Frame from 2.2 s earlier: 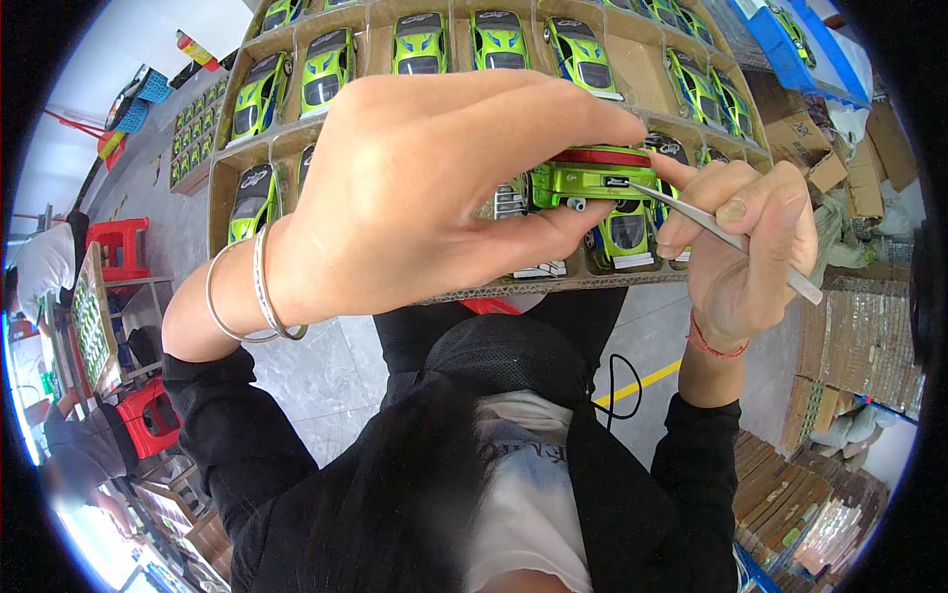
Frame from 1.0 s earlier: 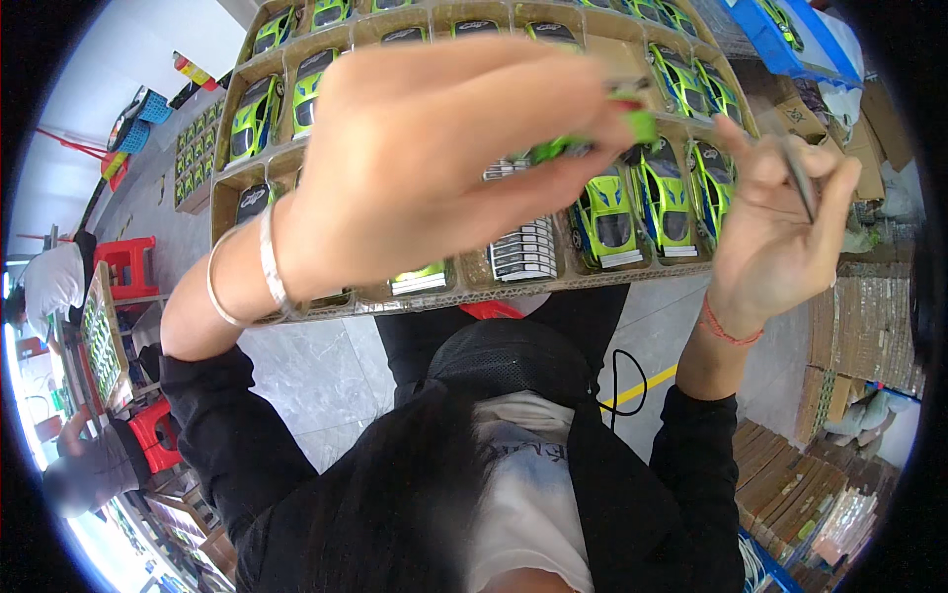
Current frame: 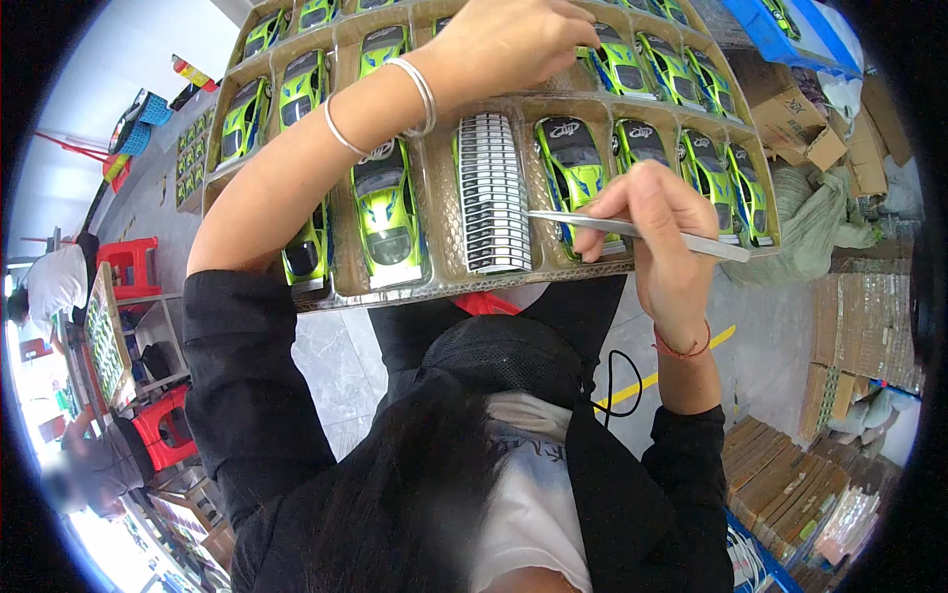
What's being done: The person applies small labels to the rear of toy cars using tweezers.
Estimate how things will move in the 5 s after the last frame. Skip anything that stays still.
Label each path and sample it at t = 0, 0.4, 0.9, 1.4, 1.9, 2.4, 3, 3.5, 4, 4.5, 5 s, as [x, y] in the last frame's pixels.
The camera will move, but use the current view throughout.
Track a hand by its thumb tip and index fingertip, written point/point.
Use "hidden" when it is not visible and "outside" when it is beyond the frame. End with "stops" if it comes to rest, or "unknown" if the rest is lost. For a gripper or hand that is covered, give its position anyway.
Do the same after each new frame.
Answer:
metal tweezers: [637, 230] [597, 205] [590, 205] [594, 206] [663, 202] [650, 204] [647, 208] [643, 206] [645, 205] [678, 192] [667, 226]
green toy car: [531, 33] [520, 39] [456, 101] [440, 108] [489, 172] [488, 169] [481, 171] [479, 169] [476, 172] [504, 156] [561, 70]
small black label: hidden hidden hidden hidden [543, 182] [528, 173] [527, 174] [517, 169] hidden hidden hidden
left hand: [570, 57]/[585, 42] outside [483, 117]/[493, 45] [470, 137]/[486, 46] [477, 205]/[504, 113] [480, 206]/[509, 114] [489, 210]/[502, 120] [479, 209]/[475, 137] [483, 208]/[482, 157] [477, 201]/[483, 169] [571, 88]/[584, 62]
right hand: [638, 173]/[595, 214] [572, 148]/[544, 206] [561, 153]/[546, 200] [565, 159]/[556, 197] [741, 153]/[677, 187] [737, 158]/[665, 187] [731, 162]/[663, 189] [731, 166]/[662, 187] [728, 161]/[662, 186] [780, 163]/[704, 179] [708, 176]/[652, 198]

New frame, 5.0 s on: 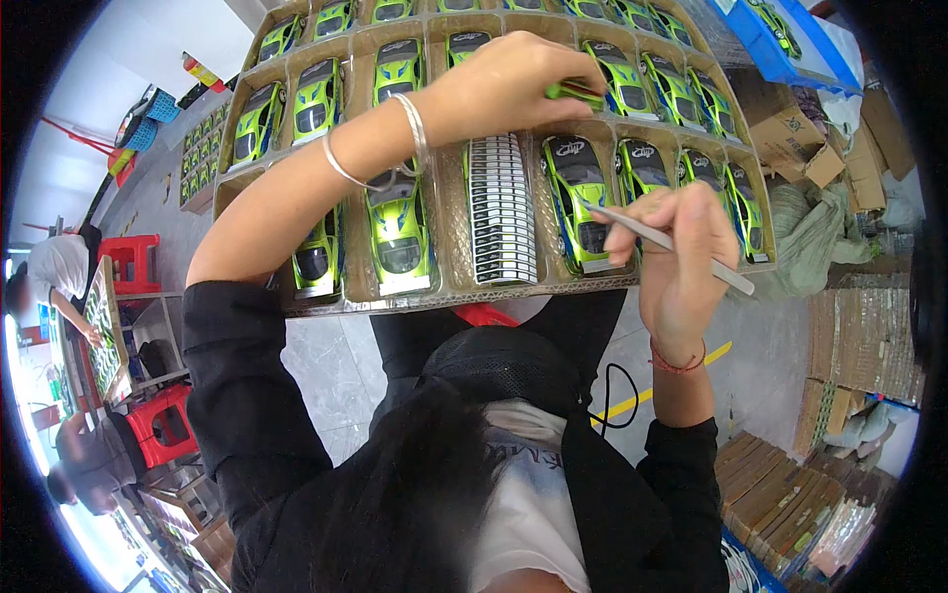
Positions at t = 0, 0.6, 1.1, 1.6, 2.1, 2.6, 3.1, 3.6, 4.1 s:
metal tweezers: [670, 245] [603, 222] [599, 230] [597, 237] [674, 253] [665, 254] [661, 253] [665, 253] [596, 264]
green toy car: [575, 92] [544, 75] stops
green toy car: [468, 49] [484, 84] [479, 58] [483, 152] [509, 228] [512, 229] [511, 230] [533, 218] [478, 71]
small black label: hidden hidden hidden hidden [548, 226] [535, 231] [529, 231] hidden hidden
left hand: [583, 109]/[596, 84] [464, 96]/[502, 78] [483, 47]/[500, 29] [479, 155]/[507, 115] [497, 254]/[536, 162] [492, 260]/[540, 167] [495, 265]/[533, 174] [481, 272]/[486, 236] [486, 91]/[500, 66]
right hand: [709, 198]/[656, 218] [583, 172]/[564, 215] [575, 180]/[560, 226] [568, 192]/[562, 227] [753, 204]/[691, 238] [747, 207]/[679, 235] [739, 202]/[676, 235] [750, 200]/[680, 231] [592, 227]/[554, 249]

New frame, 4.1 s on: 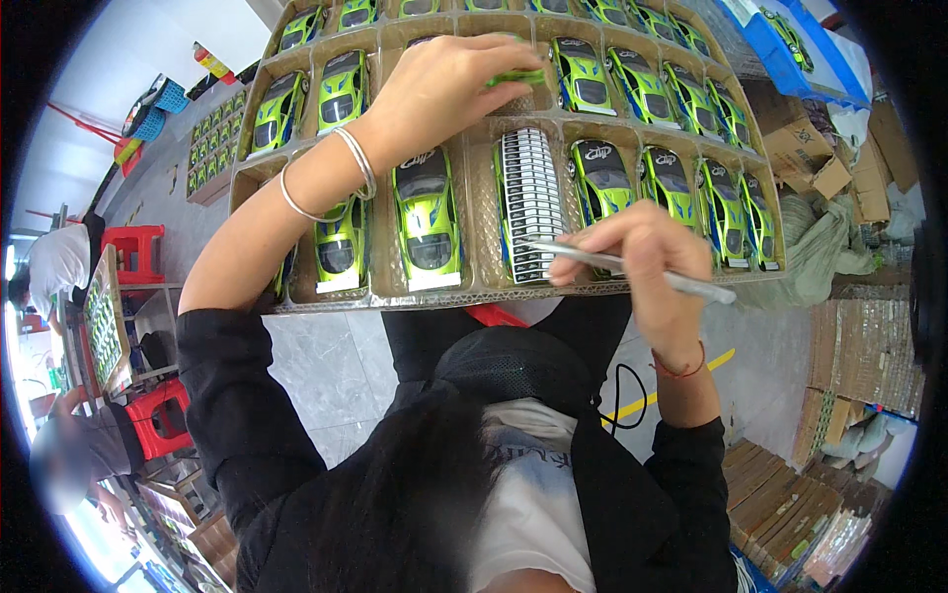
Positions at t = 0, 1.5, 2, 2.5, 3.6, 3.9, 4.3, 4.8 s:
metal tweezers: [630, 267] [622, 256] [626, 257] [682, 273] [709, 270] [704, 273] [700, 269] [698, 266]
green toy car: [511, 71] hidden hidden [421, 73] stops
green toy car: [419, 44] [540, 154] [540, 162] [556, 189] [569, 248] [603, 232] [573, 235] [570, 236]
left hand: [519, 92]/[534, 67] [521, 166]/[562, 111] [528, 187]/[579, 124] [529, 217]/[570, 131] [545, 264]/[582, 217] [543, 268]/[557, 232] [547, 265]/[556, 216] [545, 263]/[555, 217]
right hand: [629, 231]/[589, 250] [602, 210]/[584, 243] [608, 204]/[587, 243] [725, 221]/[679, 257] [779, 220]/[712, 252] [781, 229]/[709, 255] stops

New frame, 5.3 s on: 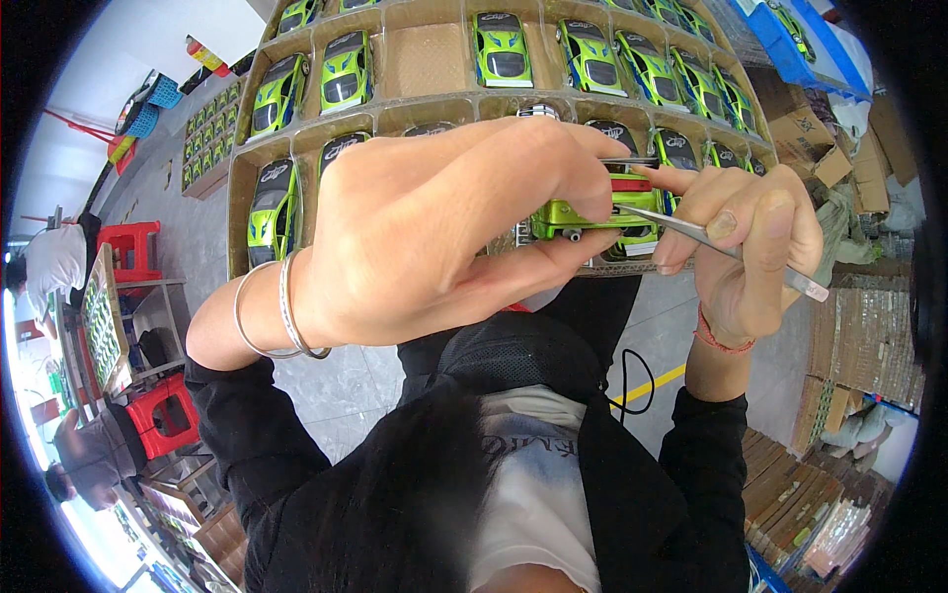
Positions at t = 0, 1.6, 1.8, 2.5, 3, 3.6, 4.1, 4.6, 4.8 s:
metal tweezers: hidden [645, 230] [651, 237] [652, 244] [659, 252] [731, 265] [729, 263] [730, 265] [741, 265]
green toy car: [592, 211] [347, 55] [347, 57] [349, 64] stops
green toy car: [345, 70] hidden [355, 58] [553, 170] [563, 164] [598, 220] [594, 224] [593, 227] [640, 212]
left hand: [565, 239]/[578, 193] [333, 84]/[348, 61] [364, 79]/[387, 44] [392, 116]/[451, 36] [527, 190]/[577, 114] [565, 240]/[627, 159] [563, 245]/[629, 162] [566, 249]/[627, 173] [568, 249]/[594, 194]

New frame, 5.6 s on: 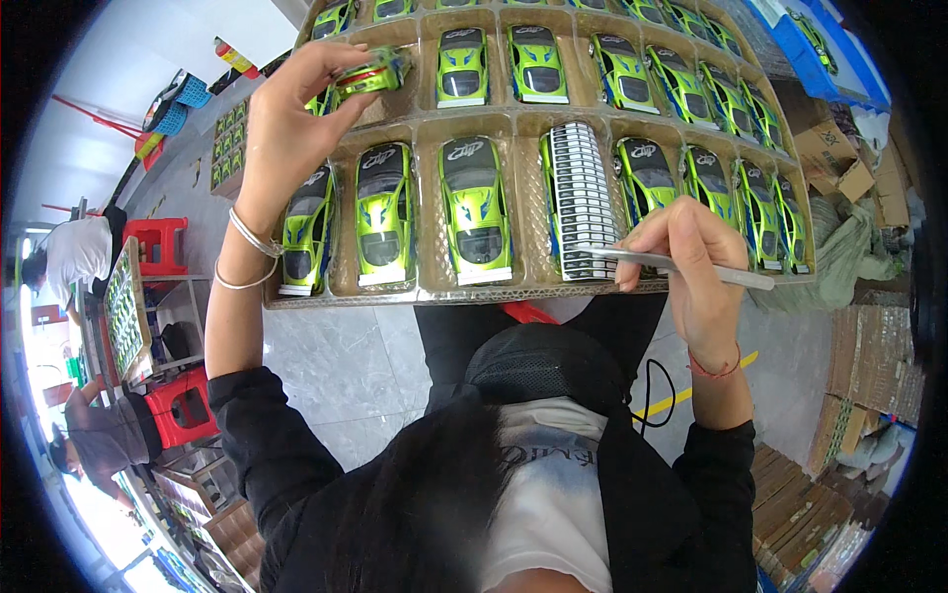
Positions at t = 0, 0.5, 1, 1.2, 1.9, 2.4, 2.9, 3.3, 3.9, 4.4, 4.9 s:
metal tweezers: [678, 265] [684, 249] [687, 254] [686, 260] [676, 270] [680, 268] [681, 269] [769, 310] [764, 303] [763, 303] [808, 279]
green toy car: [367, 76] [412, 89] stops
green toy car: hidden hidden [320, 75] [322, 43] [620, 188] [627, 192] [628, 196] [654, 266] [653, 260] [649, 261] [642, 242]
small black label: hidden hidden hidden hidden hidden hidden hidden [678, 276] [664, 263] [660, 265] hidden
left hand: [374, 92]/[374, 56] [290, 131]/[309, 106] [316, 85]/[330, 57] [328, 63]/[332, 29] [576, 221]/[620, 144] [601, 223]/[630, 124] [602, 227]/[632, 131] [616, 278]/[675, 211] [613, 279]/[657, 212] [619, 277]/[662, 217] [575, 276]/[613, 245]
right hand: [684, 211]/[640, 248] [700, 197]/[651, 234] [699, 201]/[655, 241] [684, 209]/[645, 249] [647, 226]/[631, 258] [651, 220]/[631, 253] [649, 220]/[630, 253] [838, 284]/[786, 303] [830, 271]/[769, 286] [829, 272]/[766, 287] [866, 264]/[812, 275]

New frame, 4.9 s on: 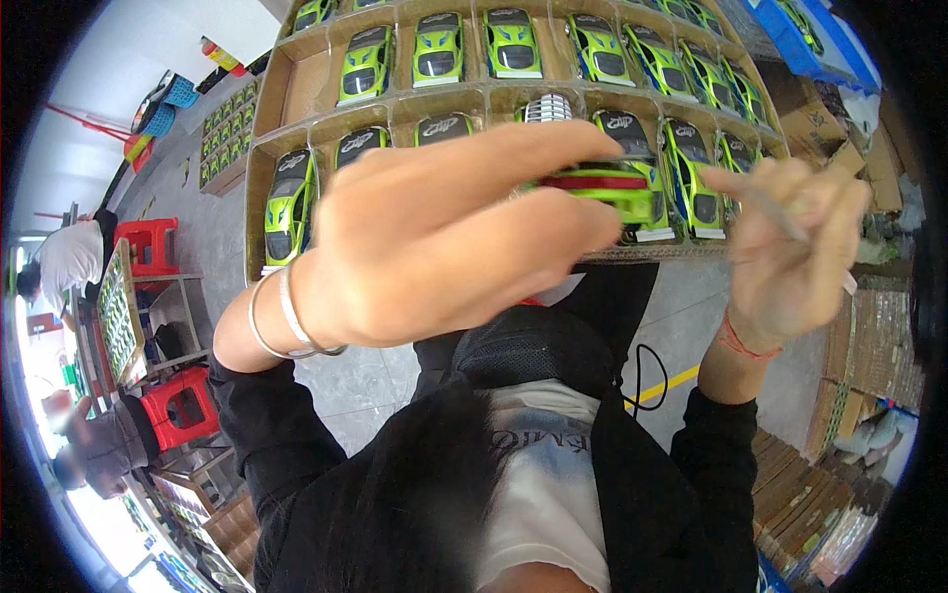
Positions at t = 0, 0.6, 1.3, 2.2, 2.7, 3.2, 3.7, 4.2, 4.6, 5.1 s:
metal tweezers: [785, 222] [635, 231] [643, 228] [652, 240] [657, 238] [737, 263] [734, 252] [736, 252] [732, 252] [657, 237]
green toy car: [600, 190] hidden hidden [303, 132] [303, 132] [303, 132] [303, 132] [303, 132] [303, 132] hidden
green toy car: [289, 208] [289, 208] [277, 209] [569, 173] [582, 172] [606, 221] [608, 218] [607, 219] [624, 211] [258, 223]
left hand: [536, 230]/[565, 190] [258, 156]/[266, 125] [248, 253]/[255, 237] [472, 112]/[467, 39] [559, 173]/[578, 97] [582, 245]/[629, 171] [582, 241]/[630, 169] [583, 242]/[623, 172] [574, 244]/[600, 217] [242, 251]/[235, 208]
right hand: [846, 202]/[789, 218] [620, 186]/[591, 216] [633, 177]/[600, 213] [609, 196]/[599, 228] [614, 195]/[602, 228] [813, 229]/[755, 252] [800, 205]/[745, 243] [796, 199]/[745, 237] [791, 190]/[741, 234] [663, 179]/[620, 224]

